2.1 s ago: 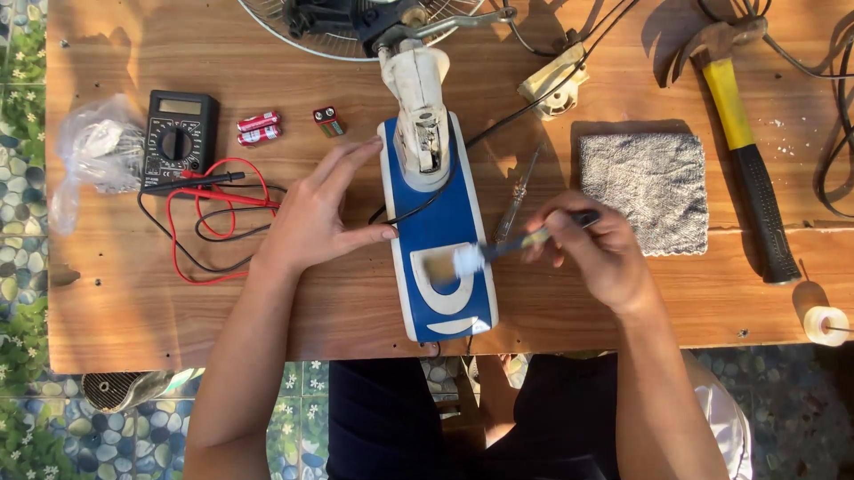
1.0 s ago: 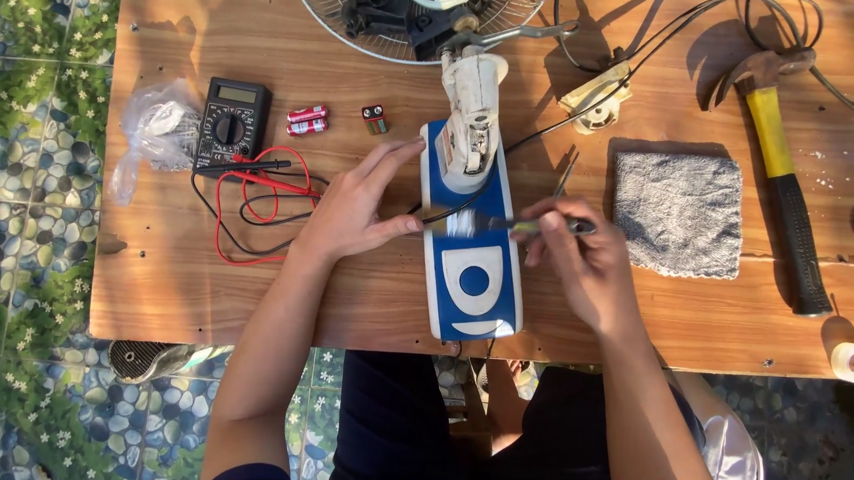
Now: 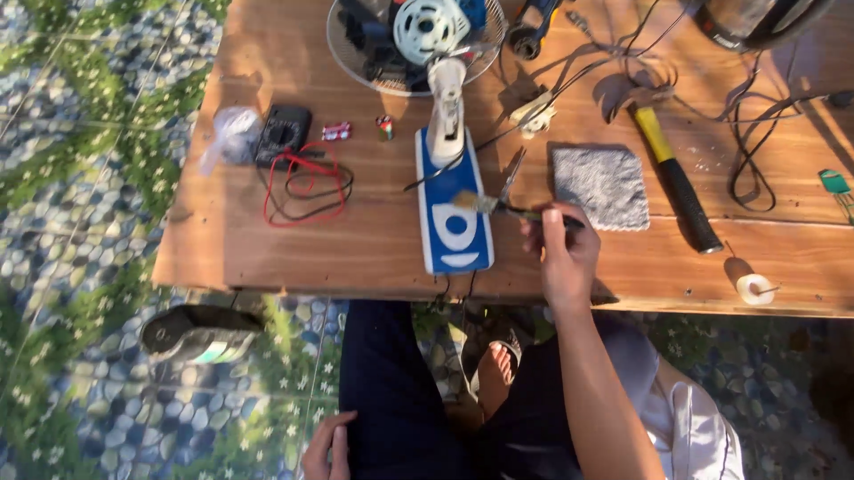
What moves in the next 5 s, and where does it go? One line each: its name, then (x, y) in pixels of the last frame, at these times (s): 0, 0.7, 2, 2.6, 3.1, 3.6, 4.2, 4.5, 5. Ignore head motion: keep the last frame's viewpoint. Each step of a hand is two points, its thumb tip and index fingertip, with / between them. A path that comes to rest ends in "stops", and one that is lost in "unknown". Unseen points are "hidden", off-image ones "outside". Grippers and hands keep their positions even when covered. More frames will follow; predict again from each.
left hand: (339, 427)/(356, 416) (467, 407)/(467, 407) (461, 377)/(458, 383) (458, 375)/(455, 377) (458, 376)/(454, 377) (459, 376)/(456, 372) (459, 377)/(456, 374) stops
right hand: (551, 208)/(538, 214) (393, 140)/(424, 135) (399, 126)/(424, 135) (385, 101)/(413, 102) (395, 108)/(425, 111) (390, 109)/(420, 115) (393, 111)/(423, 116) (383, 117)/(411, 124) (388, 133)/(410, 134)

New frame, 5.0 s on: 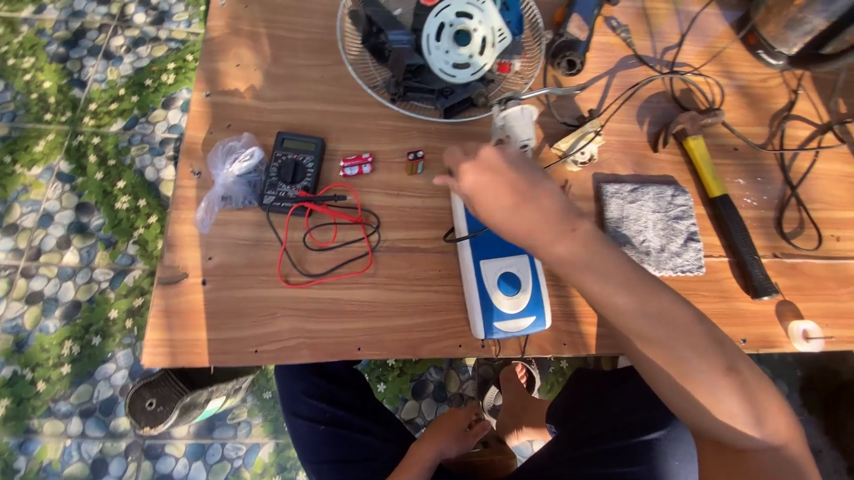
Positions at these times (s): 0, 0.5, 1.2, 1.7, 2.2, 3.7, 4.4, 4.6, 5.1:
small paintbrush with black and yellow handle: hidden (487, 185) (493, 241) (542, 281) (553, 281) (569, 303) (570, 277) (560, 270) (551, 226)
left hand: (490, 424)/(483, 418) (488, 426)/(482, 426) (496, 428)/(484, 420) (528, 477)/outside outside (485, 420)/(468, 426) (488, 419)/(473, 424) (488, 417)/(474, 421) (491, 417)/(477, 411)
right hand: (437, 187)/(458, 183) (473, 196)/(500, 202) (511, 282)/(506, 260) (558, 313)/(545, 277) (568, 304)/(557, 277) (609, 298)/(596, 283) (605, 260)/(590, 272) (589, 254)/(574, 261) (580, 228)/(564, 220)

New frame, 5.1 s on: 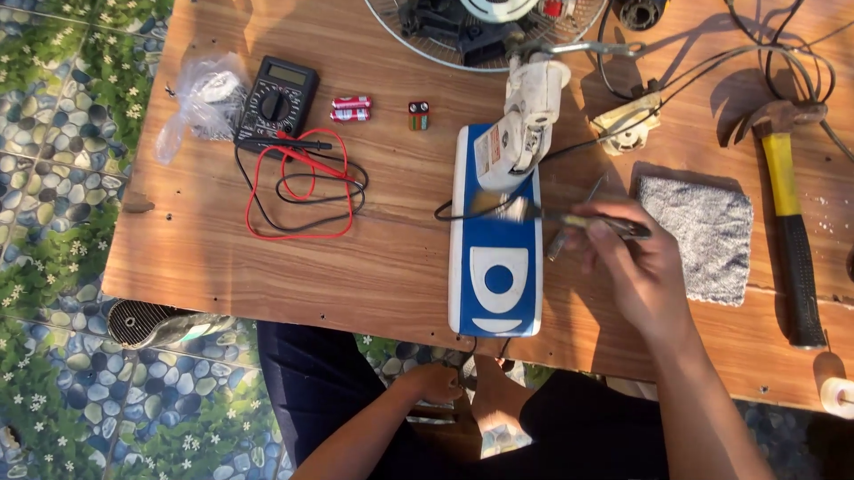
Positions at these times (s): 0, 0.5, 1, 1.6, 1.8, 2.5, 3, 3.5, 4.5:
small paintbrush with black and yellow handle: (558, 217) (548, 273) (563, 301) (633, 226) (632, 233) (623, 199) (624, 163) (614, 130) (610, 129)
right hand: (592, 227)/(576, 213) (579, 275)/(556, 269) (593, 284)/(577, 288) (684, 226)/(666, 225) (677, 219)/(656, 226) (667, 182)/(652, 196) (666, 143)/(651, 157) (632, 122)/(615, 127) (648, 117)/(634, 126)

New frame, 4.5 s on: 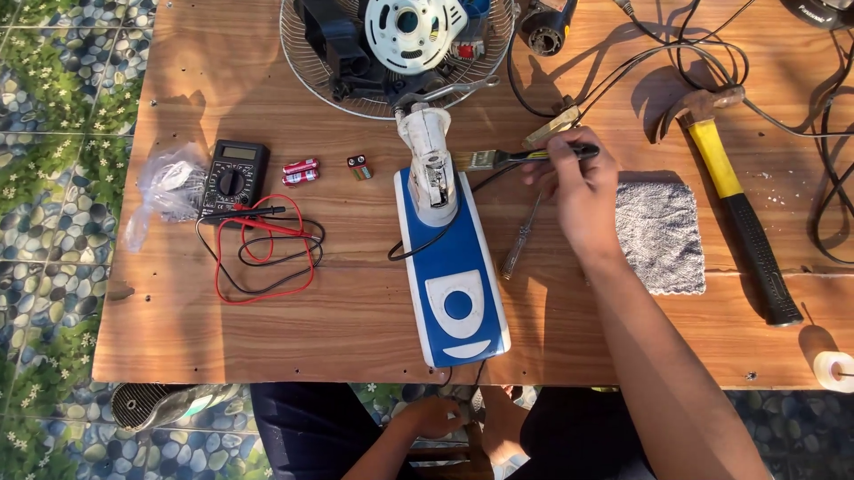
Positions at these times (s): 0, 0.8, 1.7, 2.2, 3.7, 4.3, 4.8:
small paintbrush with black and yellow handle: (526, 156) (528, 177) (519, 188) (534, 201) (549, 247) (496, 256) (477, 299)
right hand: (554, 140)/(546, 150) (543, 158)/(547, 170) (542, 180)/(541, 187) (549, 188)/(542, 204) (582, 207)/(561, 232) (522, 233)/(510, 249) (496, 274)/(487, 287)

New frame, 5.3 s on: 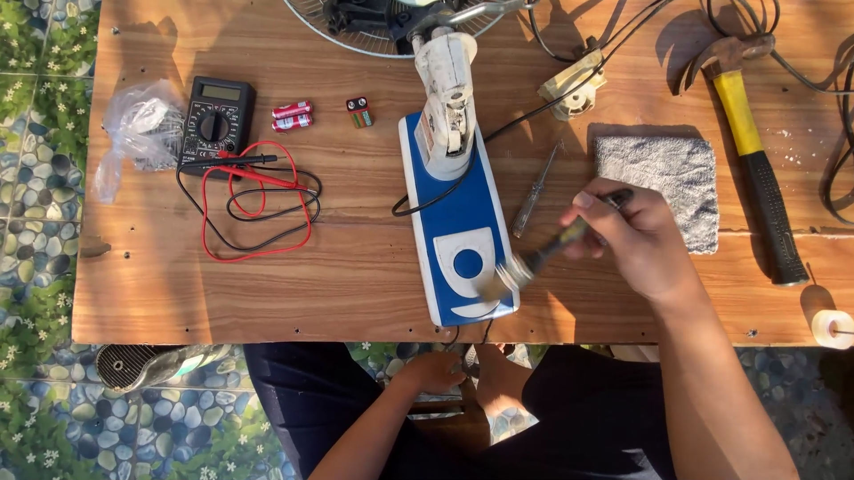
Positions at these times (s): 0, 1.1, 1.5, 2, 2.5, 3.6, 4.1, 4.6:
small paintbrush with black and yellow handle: (552, 247) (556, 217) (597, 263) (583, 215) (559, 161) (560, 219) (554, 205) (555, 201)
right hand: (581, 199)/(565, 226) (609, 208)/(584, 210) (630, 251)/(618, 253) (608, 185)/(590, 207) (598, 147)/(568, 172) (589, 166)/(567, 191) (587, 166)/(562, 186) (585, 182)/(567, 197)

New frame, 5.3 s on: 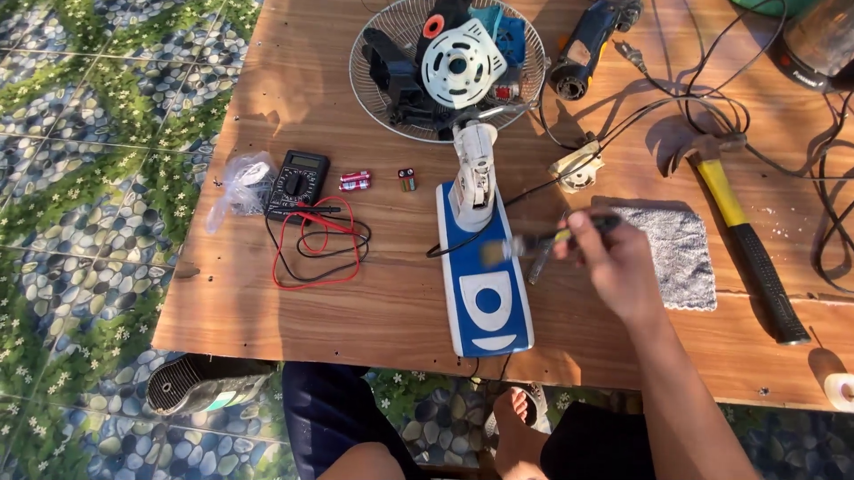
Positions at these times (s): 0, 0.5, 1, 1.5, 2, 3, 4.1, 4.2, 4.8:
small paintbrush with black and yellow handle: (547, 240) (548, 259) (540, 284) (499, 275) (507, 278) (526, 261) (517, 256) stops
right hand: (570, 216)/(560, 234) (568, 236)/(559, 260) (564, 259)/(550, 278) (523, 268)/(511, 267) (536, 280)/(526, 273) (575, 270)/(560, 271) (566, 265)/(569, 288) (569, 258)/(564, 288) (563, 272)/(557, 260)

